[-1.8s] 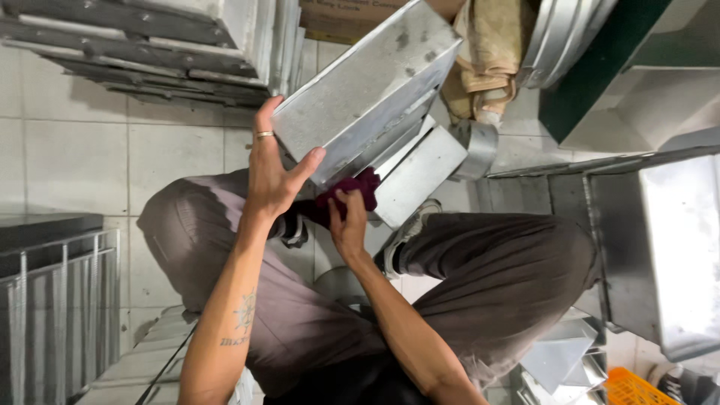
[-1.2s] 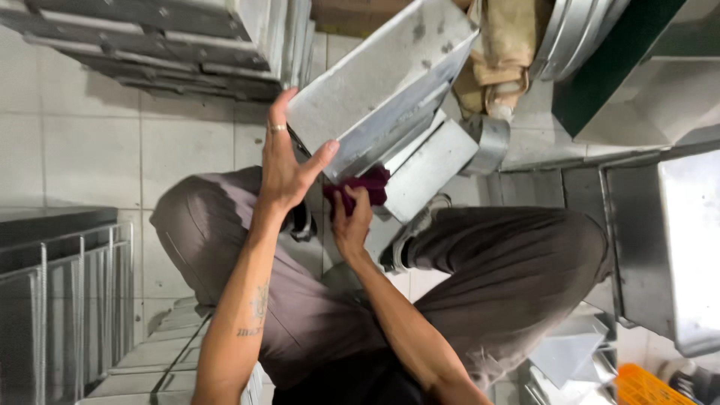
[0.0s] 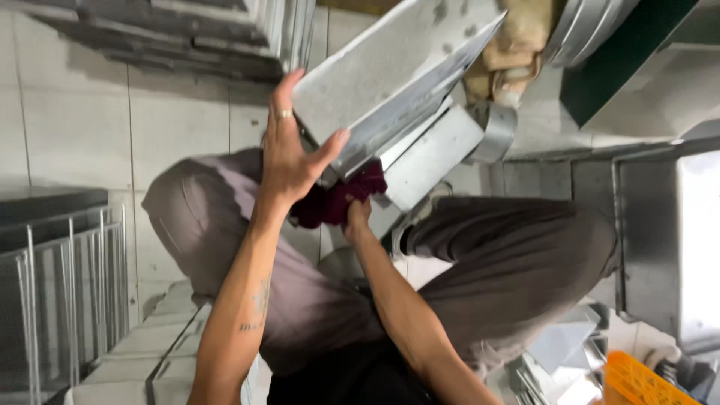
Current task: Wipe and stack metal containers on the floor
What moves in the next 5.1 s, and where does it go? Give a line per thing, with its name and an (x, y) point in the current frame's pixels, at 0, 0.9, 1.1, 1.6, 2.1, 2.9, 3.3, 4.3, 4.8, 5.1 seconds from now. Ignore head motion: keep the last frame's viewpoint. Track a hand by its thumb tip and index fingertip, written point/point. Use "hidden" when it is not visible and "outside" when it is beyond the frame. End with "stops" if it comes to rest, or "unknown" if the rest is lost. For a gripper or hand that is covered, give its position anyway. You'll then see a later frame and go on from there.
maroon cloth: (343, 196) (367, 167) (357, 194) (524, 125) (511, 89) (504, 109) (478, 119) (447, 147) (436, 139) (443, 139)
stack of rectangular metal containers: (391, 88) (390, 92) (391, 94) (423, 101) (414, 99) (416, 100) (403, 98) (400, 107) (404, 110) (397, 107)
left hand: (349, 143)/(301, 80) (346, 133)/(296, 73) (346, 130)/(295, 71) (388, 140)/(360, 72) (482, 56)/outside (467, 66)/outside (454, 56)/outside (454, 63)/outside (462, 73)/outside (456, 68)/outside
right hand: (342, 198)/(352, 189) (393, 146)/(402, 144) (354, 179)/(361, 175) (565, 90)/(575, 98) (521, 60)/(531, 52) (500, 78)/(499, 80) (473, 101)/(479, 95) (443, 160)/(447, 150) (419, 139)/(421, 133) (437, 128)/(441, 123)

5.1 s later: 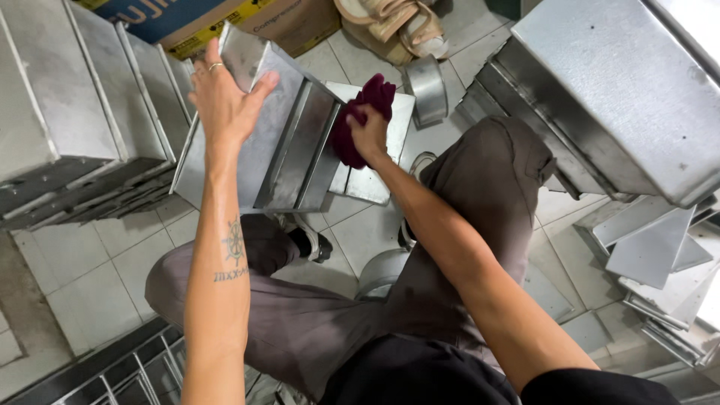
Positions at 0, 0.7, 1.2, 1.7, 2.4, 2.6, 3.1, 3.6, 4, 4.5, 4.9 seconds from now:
maroon cloth: (362, 119) (362, 124) (367, 122) (371, 130) (365, 134) (362, 137) (361, 134) (352, 130) (358, 137) stops
right hand: (348, 115)/(352, 107) (349, 117)/(354, 112) (347, 128)/(357, 119) (346, 132)/(360, 117) (332, 171)/(336, 170) (343, 126)/(349, 127) (334, 148)/(342, 146) (328, 137)/(335, 138) (333, 162)/(339, 158) (335, 168)/(341, 150) (336, 193)/(331, 186)

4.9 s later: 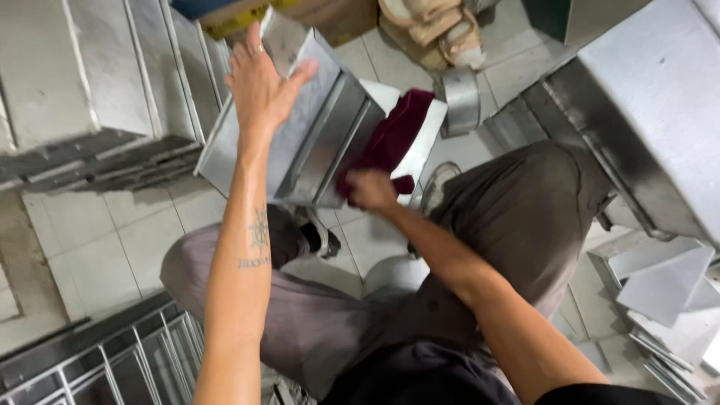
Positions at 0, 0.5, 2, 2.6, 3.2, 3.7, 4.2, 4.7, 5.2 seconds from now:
maroon cloth: (386, 146) (391, 141) (372, 132) (366, 141) (350, 158) (358, 159) (365, 151) (366, 156) (360, 149)
right hand: (357, 194)/(353, 186) (355, 186)/(348, 173) (331, 151)/(339, 150) (318, 164)/(330, 166) (300, 202)/(317, 200) (308, 201)/(324, 198) (317, 189)/(331, 187) (323, 181)/(335, 179) (322, 163)/(337, 164)

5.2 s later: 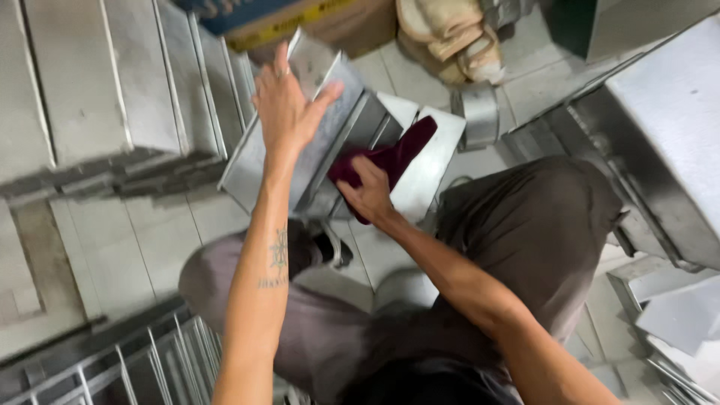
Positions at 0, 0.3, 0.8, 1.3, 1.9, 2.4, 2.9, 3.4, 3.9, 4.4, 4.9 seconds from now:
maroon cloth: (380, 163) (385, 160) (384, 161) (385, 150) (392, 155) (397, 148) (394, 131) (387, 114) (387, 144) (392, 147) (395, 144)
left hand: (342, 82)/(280, 44) (337, 81)/(277, 43) (344, 84)/(283, 44) (356, 86)/(293, 45) (360, 92)/(294, 50) (359, 91)/(294, 50) (360, 89)/(296, 51) (334, 86)/(307, 52) stops
right hand: (342, 176)/(357, 178) (354, 172)/(365, 173) (350, 159)/(361, 162) (367, 134)/(372, 129) (387, 127)/(394, 120) (390, 117)/(393, 120) (381, 103)/(388, 110) (380, 86)/(396, 103) (358, 129)/(366, 135) (375, 121)/(374, 121) (390, 108)/(396, 119)

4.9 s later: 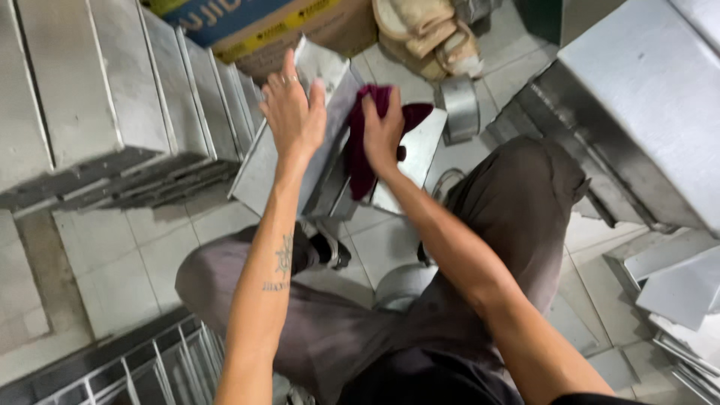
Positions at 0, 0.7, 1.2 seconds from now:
maroon cloth: (374, 133) (354, 153) (359, 161)
right hand: (365, 99)/(373, 109) (312, 182)/(311, 181) (304, 204)/(309, 201)

